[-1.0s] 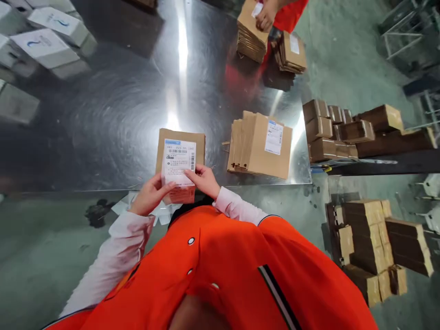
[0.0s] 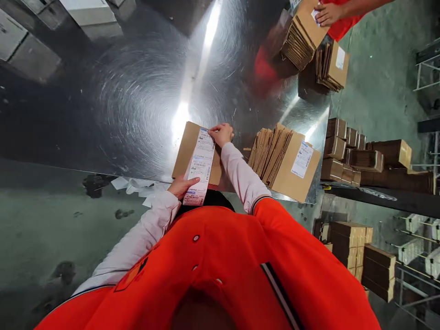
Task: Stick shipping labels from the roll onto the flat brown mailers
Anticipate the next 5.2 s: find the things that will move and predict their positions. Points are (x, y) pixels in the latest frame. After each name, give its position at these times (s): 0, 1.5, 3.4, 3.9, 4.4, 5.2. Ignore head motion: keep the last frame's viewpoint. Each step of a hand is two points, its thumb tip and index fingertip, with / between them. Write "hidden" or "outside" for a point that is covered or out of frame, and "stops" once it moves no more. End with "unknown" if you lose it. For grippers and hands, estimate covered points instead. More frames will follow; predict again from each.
strip of white shipping labels: (199, 170) (188, 154) hidden hidden (173, 183) (200, 225)
flat brown mailer: (197, 154) (299, 167) (302, 173) (302, 173) hidden hidden
flat brown mailer: hidden (202, 154) (202, 154) (204, 157) (320, 179) (327, 195)
left hand: (202, 182)/(200, 177) (190, 170)/(185, 168) unknown
right hand: (209, 131)/(211, 131) (304, 172)/(306, 164) (189, 149)/(189, 144) (215, 166)/(220, 159) (347, 192)/(369, 185) (205, 221)/(203, 219)

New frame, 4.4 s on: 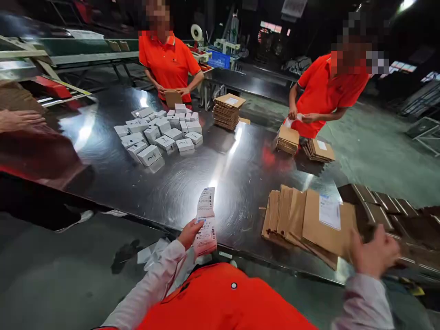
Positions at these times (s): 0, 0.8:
strip of white shipping labels: (205, 223) (221, 262)
flat brown mailer: (329, 223) (336, 235)
left hand: (208, 221)/(206, 222) (218, 253)/(214, 238)
right hand: (352, 228)/(371, 221) (225, 255)/(224, 258)

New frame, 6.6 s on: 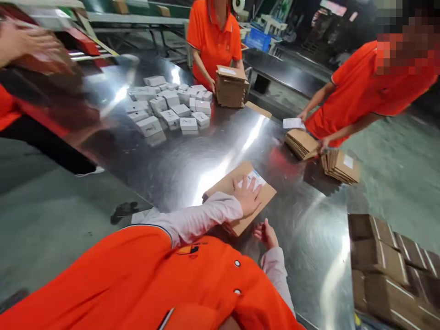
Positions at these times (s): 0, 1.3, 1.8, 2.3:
stack of labeled brown mailers: (239, 198) (97, 136) (109, 135) (109, 135)
left hand: (260, 197)/(258, 184) (109, 113)/(111, 111) (172, 113)/(177, 103) (219, 120)/(222, 120)
right hand: (263, 217)/(256, 220) (132, 133)/(125, 141) (212, 154)/(214, 155) (226, 164)/(232, 163)

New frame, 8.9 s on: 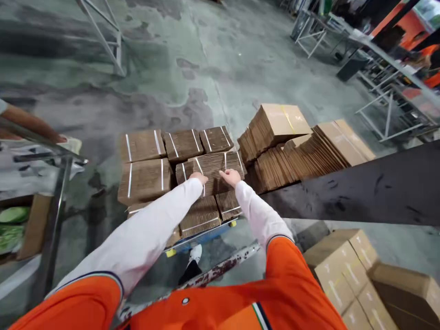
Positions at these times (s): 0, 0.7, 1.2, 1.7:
bundle of flat brown mailers: (210, 173) (177, 210) hidden hidden
left hand: (212, 176)/(208, 177) (167, 216)/(154, 230) unknown
right hand: (220, 171)/(224, 179) (181, 207)/(192, 223) unknown

